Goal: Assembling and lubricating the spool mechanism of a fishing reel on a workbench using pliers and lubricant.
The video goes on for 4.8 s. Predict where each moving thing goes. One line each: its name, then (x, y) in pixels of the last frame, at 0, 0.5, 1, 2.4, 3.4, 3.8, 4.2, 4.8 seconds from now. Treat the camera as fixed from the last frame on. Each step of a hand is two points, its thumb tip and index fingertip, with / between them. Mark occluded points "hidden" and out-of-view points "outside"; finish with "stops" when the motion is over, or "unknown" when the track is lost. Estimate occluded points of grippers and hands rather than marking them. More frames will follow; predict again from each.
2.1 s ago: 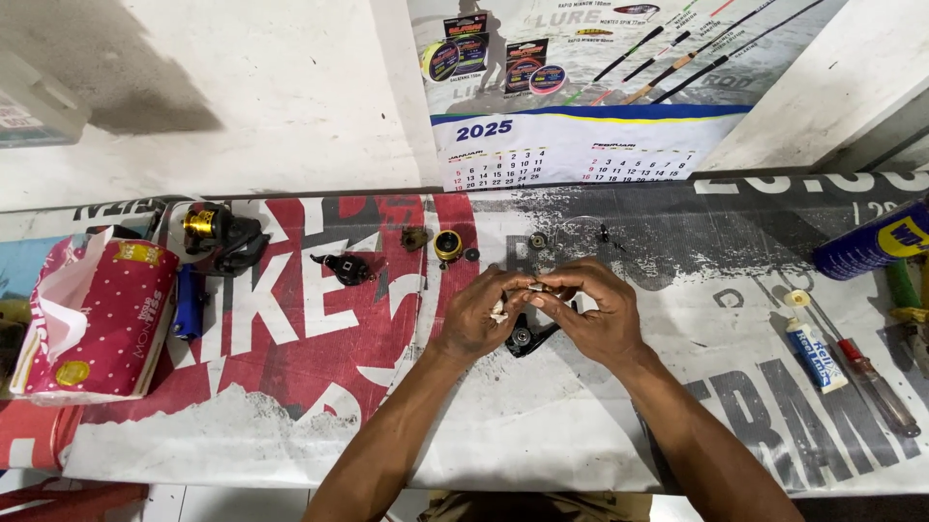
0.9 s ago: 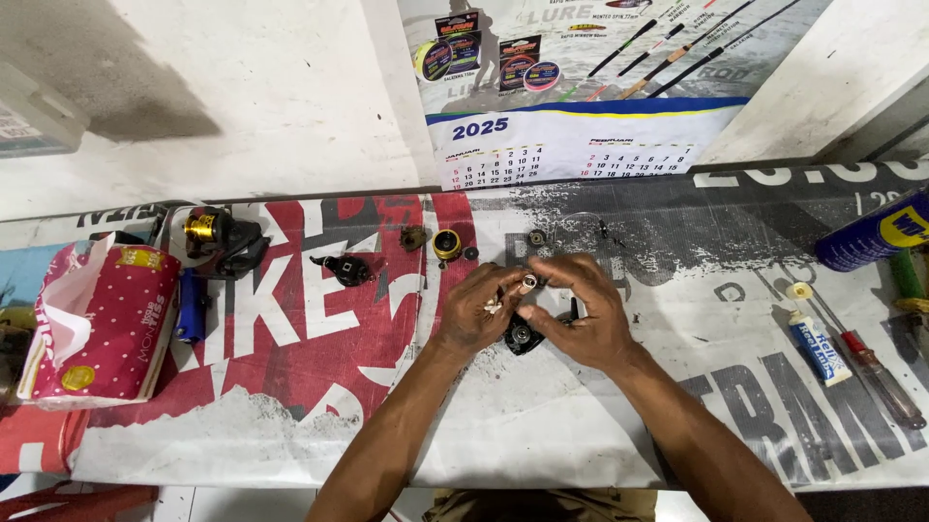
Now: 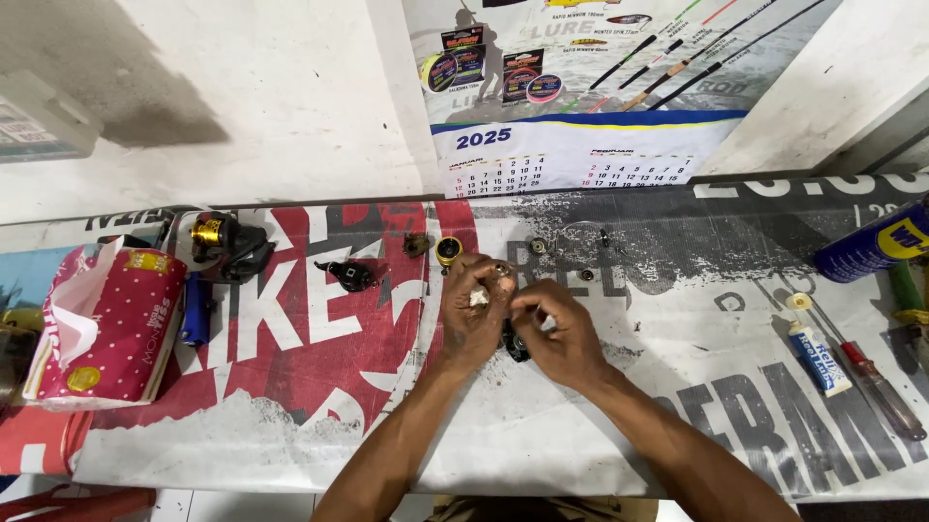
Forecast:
small silver ring bearing: (504, 271) (522, 278) (510, 268) (520, 275) (530, 294) stops
crumpled white tissue wad: (478, 297) (496, 304) (477, 296) (490, 297) (493, 309) stops
left hand: (506, 275)/(508, 266) (526, 286)/(532, 279) (510, 273)/(507, 272) (516, 283)/(517, 279) (521, 291)/(527, 284) stops
right hand: (514, 316)/(508, 312) (521, 305)/(513, 295) (532, 302)/(519, 279) (535, 304)/(530, 275) (533, 300)/(538, 278) (529, 301)/(532, 281) stops

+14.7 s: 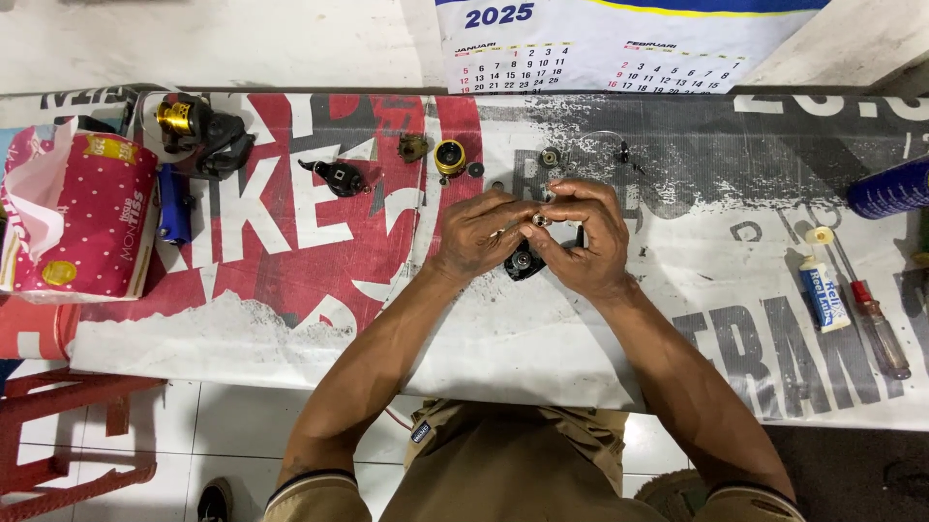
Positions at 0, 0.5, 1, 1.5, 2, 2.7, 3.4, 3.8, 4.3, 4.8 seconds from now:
small silver ring bearing: (539, 219) (539, 216) (561, 204) (604, 173) (576, 181) (540, 205) (528, 216) (526, 213) (531, 213) (533, 220)
small brass pinion gear shaft: hidden hidden (538, 203) (517, 206) (502, 220) (502, 223) hidden hidden hidden hidden
crumpled white tissue wad: (495, 233) (492, 231) (490, 220) (490, 215) (483, 210) (471, 201) (488, 211) (484, 210) (486, 212) (493, 226)
left hand: (541, 223)/(538, 206) (525, 206)/(529, 194) (531, 205)/(528, 198) (510, 220)/(510, 214) (492, 226)/(493, 220) (511, 205)/(520, 202) (534, 215)/(527, 212) (530, 209)/(529, 205) (528, 214)/(530, 206) (520, 214)/(530, 216)
right hand: (532, 223)/(544, 203) (538, 220)/(542, 202) (567, 208)/(564, 189) (597, 177)/(604, 161) (574, 185)/(578, 168) (544, 205)/(538, 188) (535, 217)/(530, 199) (536, 213)/(531, 198) (543, 212)/(535, 197) (541, 216)/(545, 209)

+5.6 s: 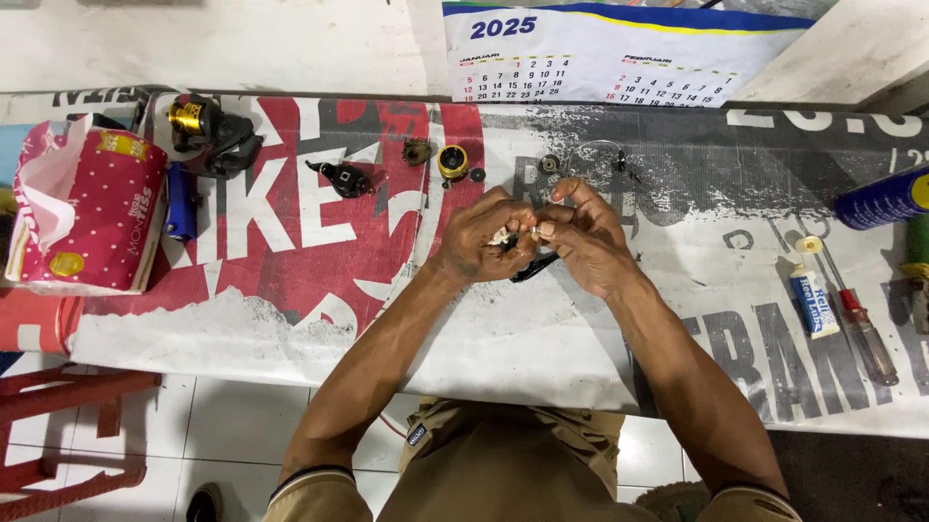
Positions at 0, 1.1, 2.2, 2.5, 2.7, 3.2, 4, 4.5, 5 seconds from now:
small silver ring bearing: (534, 232) (535, 210) stops
crumpled white tissue wad: (501, 236) (497, 217) (489, 209) (490, 209) (491, 209) (489, 207) (490, 209) stops
left hand: (530, 239)/(533, 221) (533, 212)/(535, 201) (542, 210)/(534, 201) (543, 212)/(534, 205) (539, 212)/(534, 202) (536, 212)/(533, 204) (537, 211)/(533, 207) (541, 208)/(539, 201) (540, 215)/(540, 209)
right hand: (545, 228)/(559, 198) (544, 205)/(548, 187) (544, 208)/(541, 191) (545, 210)/(541, 194) (549, 208)/(541, 192) (542, 211)/(538, 191) (549, 207)/(540, 189) (548, 208)/(542, 190) (548, 215)/(550, 197)

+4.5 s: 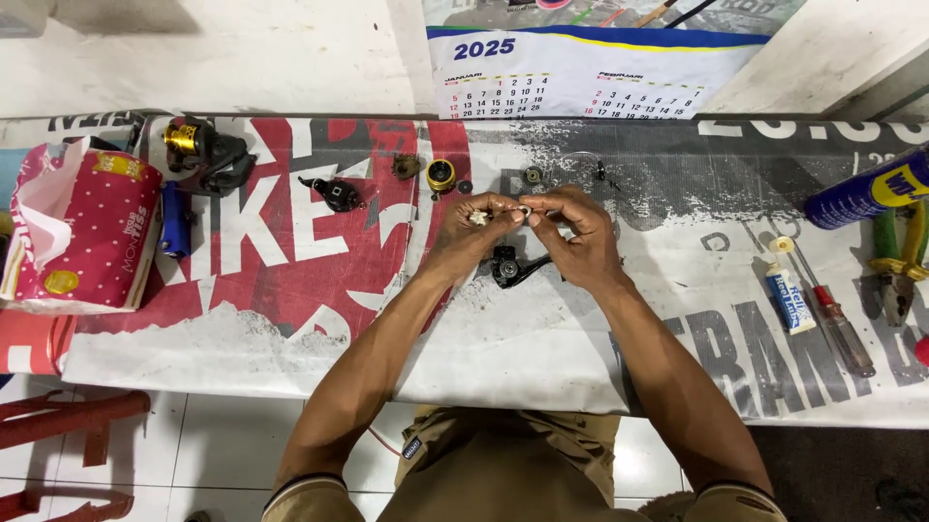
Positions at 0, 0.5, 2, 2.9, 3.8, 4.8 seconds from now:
small silver ring bearing: (524, 212) (527, 215) (517, 221) (549, 224) (682, 256) (821, 303)
crumpled white tissue wad: (479, 218) (484, 222) (484, 220) (508, 223) hidden hidden
left hand: (526, 214)/(524, 208) (526, 222)/(525, 216) (518, 221)/(519, 225) (548, 222)/(550, 222) (689, 260)/(682, 261) (817, 304)/(815, 311)
right hand: (533, 215)/(527, 198) (533, 222)/(535, 205) (527, 226)/(518, 209) (567, 232)/(556, 214) (644, 284)/(645, 292) outside/(877, 241)

